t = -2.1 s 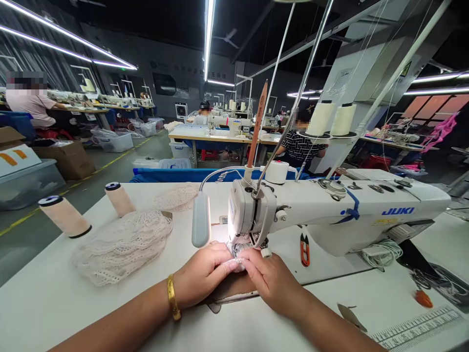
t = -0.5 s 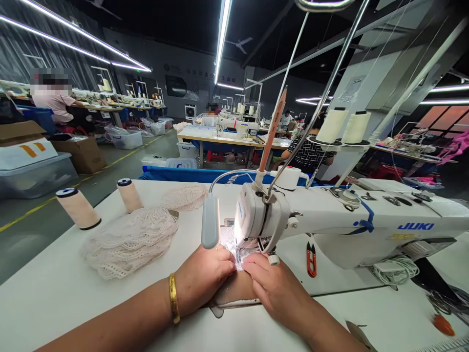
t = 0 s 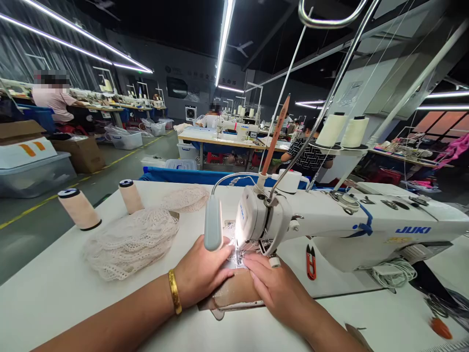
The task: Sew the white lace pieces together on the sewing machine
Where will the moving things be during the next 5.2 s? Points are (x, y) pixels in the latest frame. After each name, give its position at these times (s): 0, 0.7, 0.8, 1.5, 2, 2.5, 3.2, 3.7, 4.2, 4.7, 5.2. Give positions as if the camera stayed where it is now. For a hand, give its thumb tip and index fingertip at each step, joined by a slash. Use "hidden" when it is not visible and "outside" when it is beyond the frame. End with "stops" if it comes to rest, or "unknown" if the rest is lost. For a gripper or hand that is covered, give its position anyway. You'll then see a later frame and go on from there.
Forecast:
white lace piece: (234, 254) (239, 299) (241, 300) (241, 281) (240, 266) (238, 255) (233, 253) (219, 273) (206, 306) (231, 317) (234, 318)
left hand: (231, 268)/(230, 264) (233, 280)/(237, 289) (235, 284)/(236, 295) (234, 268)/(241, 272) (235, 292)/(242, 307) (234, 272)/(239, 283) (227, 268)/(232, 255) (216, 256)/(213, 263) (209, 256)/(208, 258) (228, 268)/(234, 279) (230, 271)/(244, 273)
right hand: (260, 271)/(244, 269) (262, 283)/(245, 289) unknown

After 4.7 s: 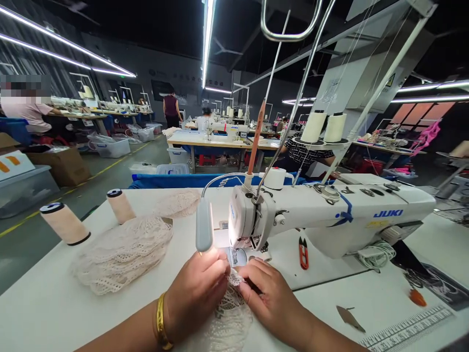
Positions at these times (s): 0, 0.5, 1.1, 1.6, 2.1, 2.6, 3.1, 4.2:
white lace piece: (229, 315) (231, 315) (232, 315) (234, 317) (235, 317) (236, 316) (237, 316) (257, 311)
left hand: (223, 268)/(229, 278) (225, 271)/(239, 271) (228, 271)/(238, 275) (225, 271)/(236, 278) (222, 275)/(239, 273) (225, 274)/(236, 280) (225, 272)/(233, 283) (238, 283)/(235, 295)
right hand: (242, 280)/(242, 286) (242, 279)/(243, 290) (240, 279)/(236, 289) (245, 283)/(236, 276) (250, 280)/(243, 282) (249, 280)/(239, 282) (252, 282)/(240, 286) unknown

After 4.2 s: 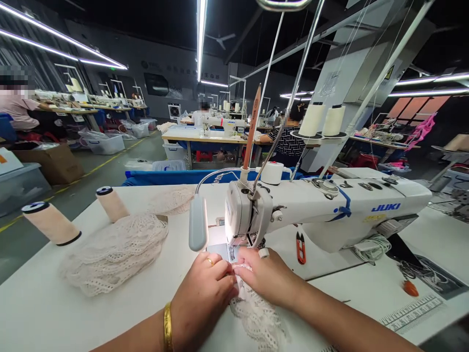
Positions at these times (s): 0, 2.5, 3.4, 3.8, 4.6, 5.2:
white lace piece: (254, 308) (239, 258) (240, 259) (239, 262) (239, 260) (235, 258)
left hand: (234, 280)/(232, 292) (228, 269)/(233, 269) (229, 257)/(231, 264) (226, 260)/(232, 267) (226, 267)/(234, 276) (226, 273)/(233, 280)

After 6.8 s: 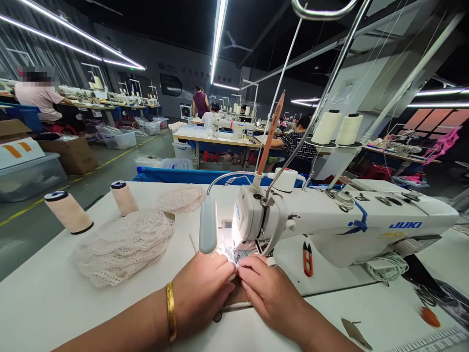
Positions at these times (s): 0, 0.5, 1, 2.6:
left hand: (227, 278)/(227, 289) (236, 289)/(237, 299) (235, 285)/(235, 297) (230, 262)/(228, 272)
right hand: (250, 279)/(235, 279) (253, 281)/(238, 282) (255, 281)/(241, 286) (250, 268)/(238, 256)

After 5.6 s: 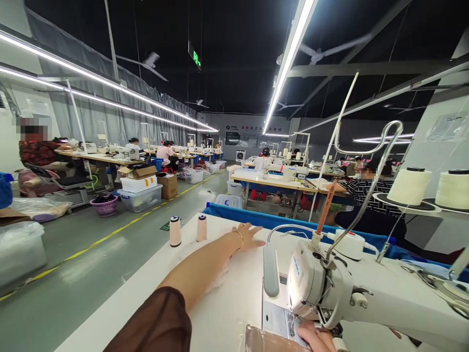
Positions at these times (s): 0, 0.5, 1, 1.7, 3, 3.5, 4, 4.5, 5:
white lace piece: hidden (209, 275) (232, 309) outside outside stops

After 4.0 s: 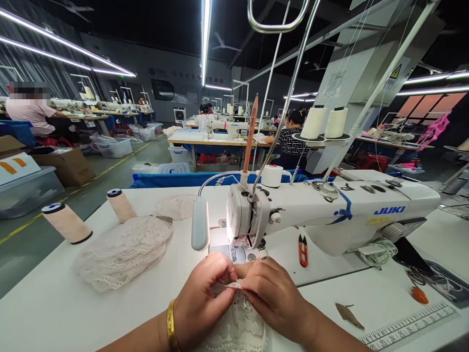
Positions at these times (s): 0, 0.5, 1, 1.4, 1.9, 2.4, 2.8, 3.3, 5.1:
white lace piece: (237, 321) (238, 321) (237, 322) (239, 321) (242, 350) (237, 317) (238, 309) (238, 304) (237, 268)
left hand: (228, 285)/(233, 287) (229, 288)/(234, 291) (231, 283)/(237, 288) (234, 283)/(240, 284) (246, 322)/(246, 336) (231, 275)/(231, 289) (230, 275)/(235, 285) (230, 276)/(234, 280) (225, 267)/(226, 273)
right hand: (246, 289)/(240, 292) (247, 288)/(243, 291) (244, 289)/(242, 284) (243, 284)/(247, 290) (240, 312)/(251, 319) (242, 266)/(241, 271) (247, 272)/(239, 282) (248, 266)/(237, 267) (248, 266)/(242, 273)

